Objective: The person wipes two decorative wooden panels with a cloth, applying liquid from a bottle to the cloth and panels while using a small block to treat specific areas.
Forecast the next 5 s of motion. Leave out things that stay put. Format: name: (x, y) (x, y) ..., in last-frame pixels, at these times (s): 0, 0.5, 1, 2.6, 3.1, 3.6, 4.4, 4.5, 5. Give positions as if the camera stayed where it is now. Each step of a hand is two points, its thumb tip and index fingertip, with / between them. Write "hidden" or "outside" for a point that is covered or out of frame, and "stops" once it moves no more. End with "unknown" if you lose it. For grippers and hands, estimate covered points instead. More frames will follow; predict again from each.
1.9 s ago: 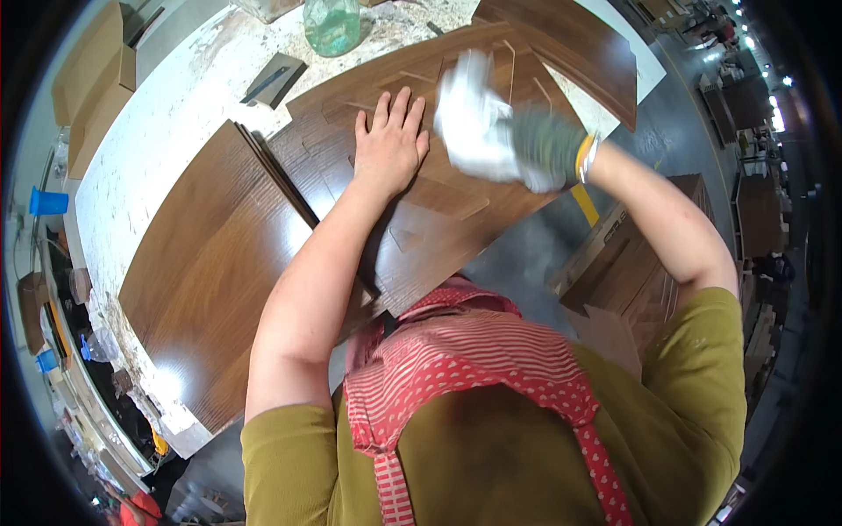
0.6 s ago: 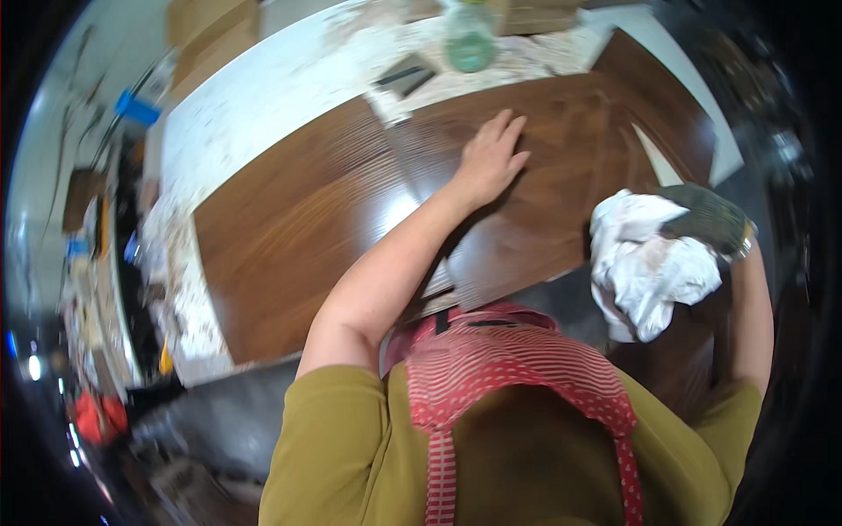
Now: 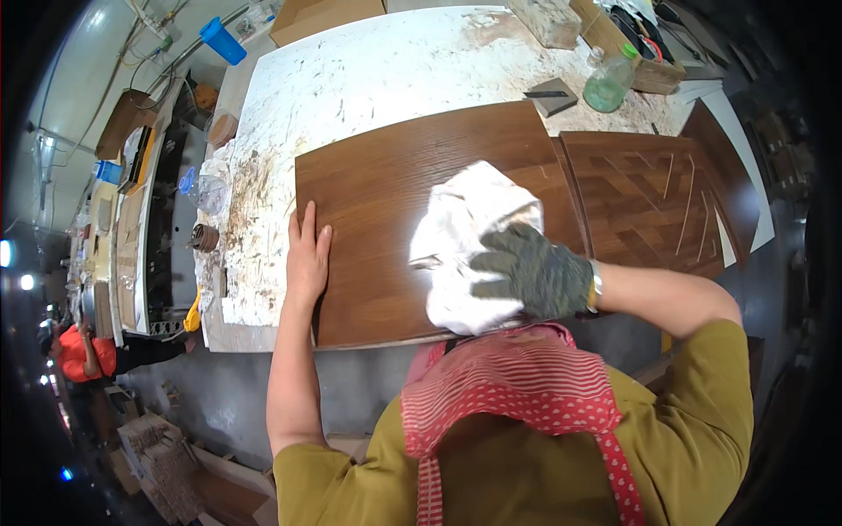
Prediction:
white wiping cloth: (467, 239) (374, 236) (329, 138) (554, 218) (615, 124) (576, 188) (622, 253) (621, 257) (566, 191)
green-capped plastic bottle: (609, 82) (609, 82) (609, 82) (609, 82) (609, 82) (609, 82) (595, 79) (597, 80) (494, 161)
decorative brown wooden panel: (432, 217) (446, 231) (458, 229) (431, 237) (448, 231) (433, 234) stops
left hand: (324, 230)/(305, 206) (317, 235)/(306, 216) (319, 236)/(320, 218) (482, 113)/(463, 125) (473, 88)/(476, 82) (571, 120)/(574, 130) (599, 85)/(582, 62) (596, 82)/(580, 61) (463, 167)/(491, 138)
right hand: (516, 262)/(478, 258) (416, 205)/(397, 176) (338, 176)/(328, 163) (535, 263)/(524, 243) (647, 107)/(610, 90) (645, 206)/(629, 178) (617, 292)/(614, 275) (620, 295)/(618, 281) (578, 210)/(565, 184)

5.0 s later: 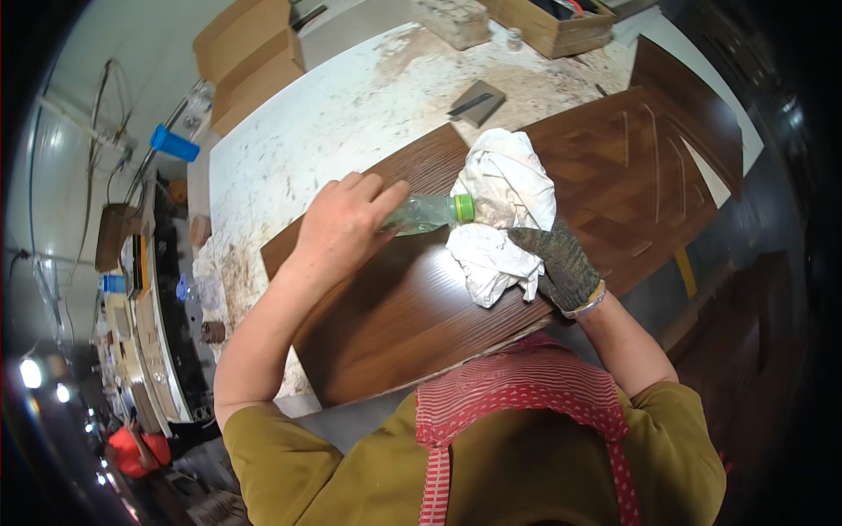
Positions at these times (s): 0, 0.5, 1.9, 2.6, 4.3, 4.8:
white wiping cloth: (503, 210) (466, 253) (538, 263) (587, 274) (453, 137) (335, 210)
green-capped plastic bottle: (410, 214) (360, 251) (387, 239) (506, 45) (529, 64) (529, 64)
decorative brown wooden panel: (405, 270) (405, 270) (405, 270) (405, 270) (433, 261) (438, 257)
left hand: (388, 227)/(402, 191) (373, 243)/(387, 222) (387, 232)/(392, 211) (502, 46)/(484, 28) (371, 160)/(372, 171) (276, 231)/(290, 223)
right hand: (517, 228)/(503, 200) (469, 273)/(466, 221) (564, 282)/(545, 246) (596, 308)/(593, 297) (443, 175)/(443, 170) (352, 230)/(335, 211)

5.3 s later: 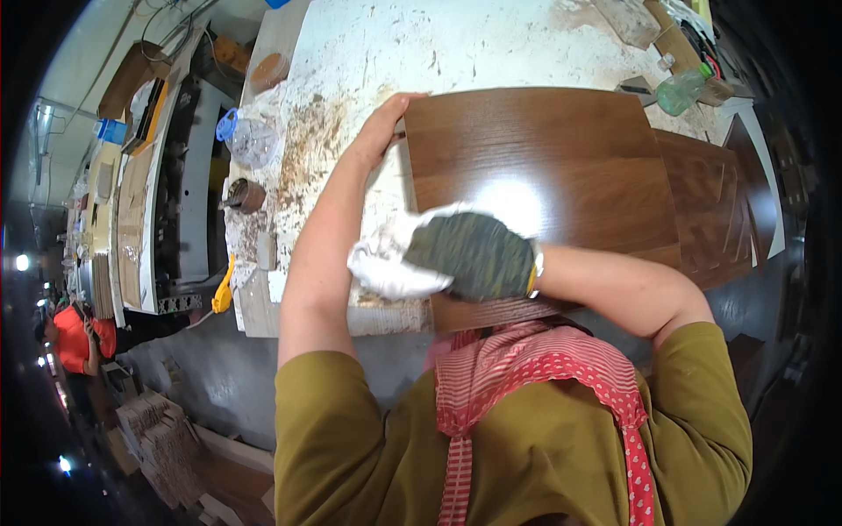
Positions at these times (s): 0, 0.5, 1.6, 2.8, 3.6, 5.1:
white wiping cloth: (392, 258) (594, 103) (527, 180) (643, 182) (733, 271) (712, 250)
decorative brown wooden panel: (539, 197) (524, 208) (532, 200) (513, 197) (532, 205) (558, 72)
left hand: (411, 96)/(429, 98) (407, 96)/(422, 98) (411, 89)/(417, 87) (501, 93)/(481, 79) (514, 96)/(497, 82) outside
right hand: (443, 233)/(422, 211) (577, 112)/(577, 103) (533, 235)/(520, 212) (628, 217)/(628, 203) (735, 270)/(730, 269) (711, 264)/(710, 249)

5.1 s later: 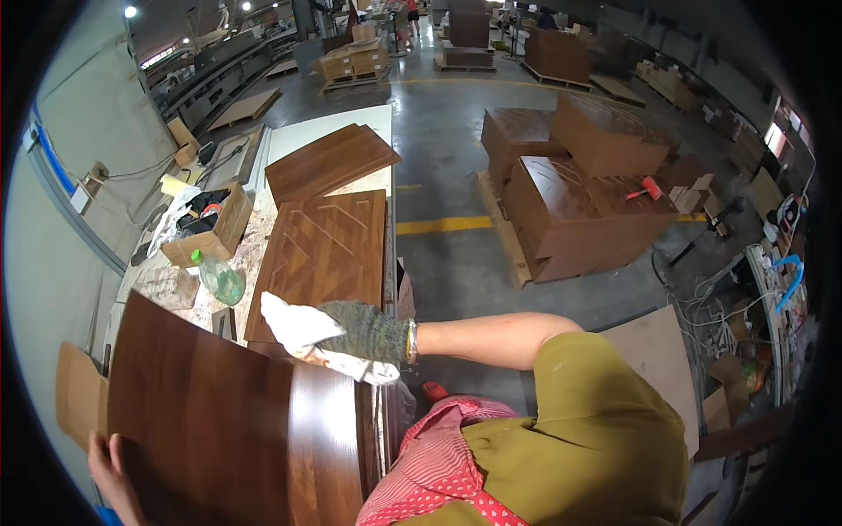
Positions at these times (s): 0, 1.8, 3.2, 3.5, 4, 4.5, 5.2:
white wiping cloth: (311, 337) (233, 431) (229, 458) (228, 483) (207, 386) (229, 490) outside
decorative brown wooden panel: (200, 427) (308, 448) stops
left hand: (109, 437)/(108, 451) (329, 436)/(293, 426) (315, 481)/(274, 476) (321, 493)/(281, 483) (335, 494)/(294, 483) (339, 485)/(296, 481) (334, 486)/(294, 481)
right hand: (318, 346)/(315, 331) (240, 432)/(223, 426) (231, 446)/(229, 438) (238, 470)/(227, 455) (210, 438)/(220, 438) (246, 487)/(229, 481) (263, 522)/(259, 520)

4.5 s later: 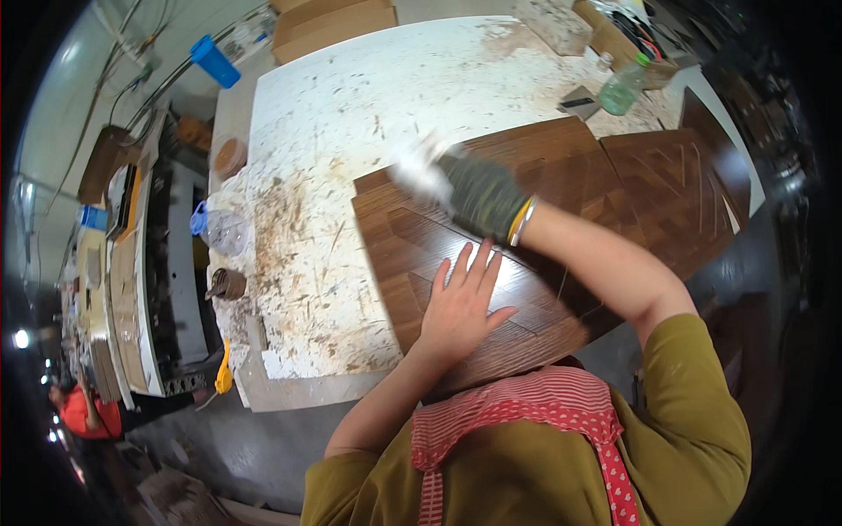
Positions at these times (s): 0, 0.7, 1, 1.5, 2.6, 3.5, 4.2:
white wiping cloth: (421, 171) (351, 194) (353, 284) (386, 195) (455, 331) (516, 360) (564, 290)
decorative brown wooden panel: (493, 250) (493, 250) (493, 250) (514, 249) (503, 239) (499, 241) (499, 249)
left hand: (509, 308)/(491, 255) (511, 306)/(496, 256) (511, 306)/(496, 260) (365, 210)/(362, 192) (361, 192)/(355, 177) (355, 192)/(348, 177) (445, 178)/(432, 148)
right hand: (444, 193)/(436, 167) (381, 218)/(376, 211) (384, 259)/(366, 247) (392, 192)/(391, 179) (474, 344)/(464, 326) (557, 373)/(533, 361) (580, 320)/(589, 276)

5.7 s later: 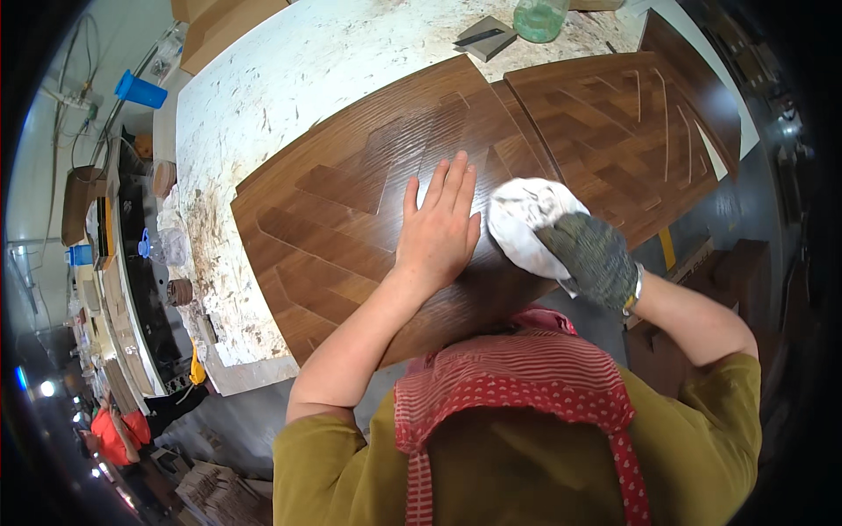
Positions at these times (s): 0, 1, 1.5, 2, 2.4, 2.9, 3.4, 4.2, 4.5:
white wiping cloth: (529, 224) (501, 101) (496, 101) (495, 101) (502, 100) (497, 99) (502, 99) (513, 108) (506, 103)
decorative brown wooden panel: (388, 217) (388, 217) (388, 217) (388, 217) (388, 217) (388, 217) (388, 217) (401, 225) (406, 216)
left hand: (471, 217)/(468, 169) (425, 123)/(434, 92) (428, 109)/(411, 74) (426, 110)/(411, 72) (409, 96)/(400, 92) (438, 136)/(437, 107) (209, 249)/(218, 249) (260, 267)/(238, 263) (310, 222)/(296, 200)
right hand: (554, 253)/(531, 215) (505, 132)/(507, 97) (509, 132)/(508, 96) (506, 131)/(508, 97) (511, 132)/(515, 93) (505, 126)/(508, 93) (509, 122)/(515, 92) (513, 119)/(502, 110) (519, 130)/(519, 109)

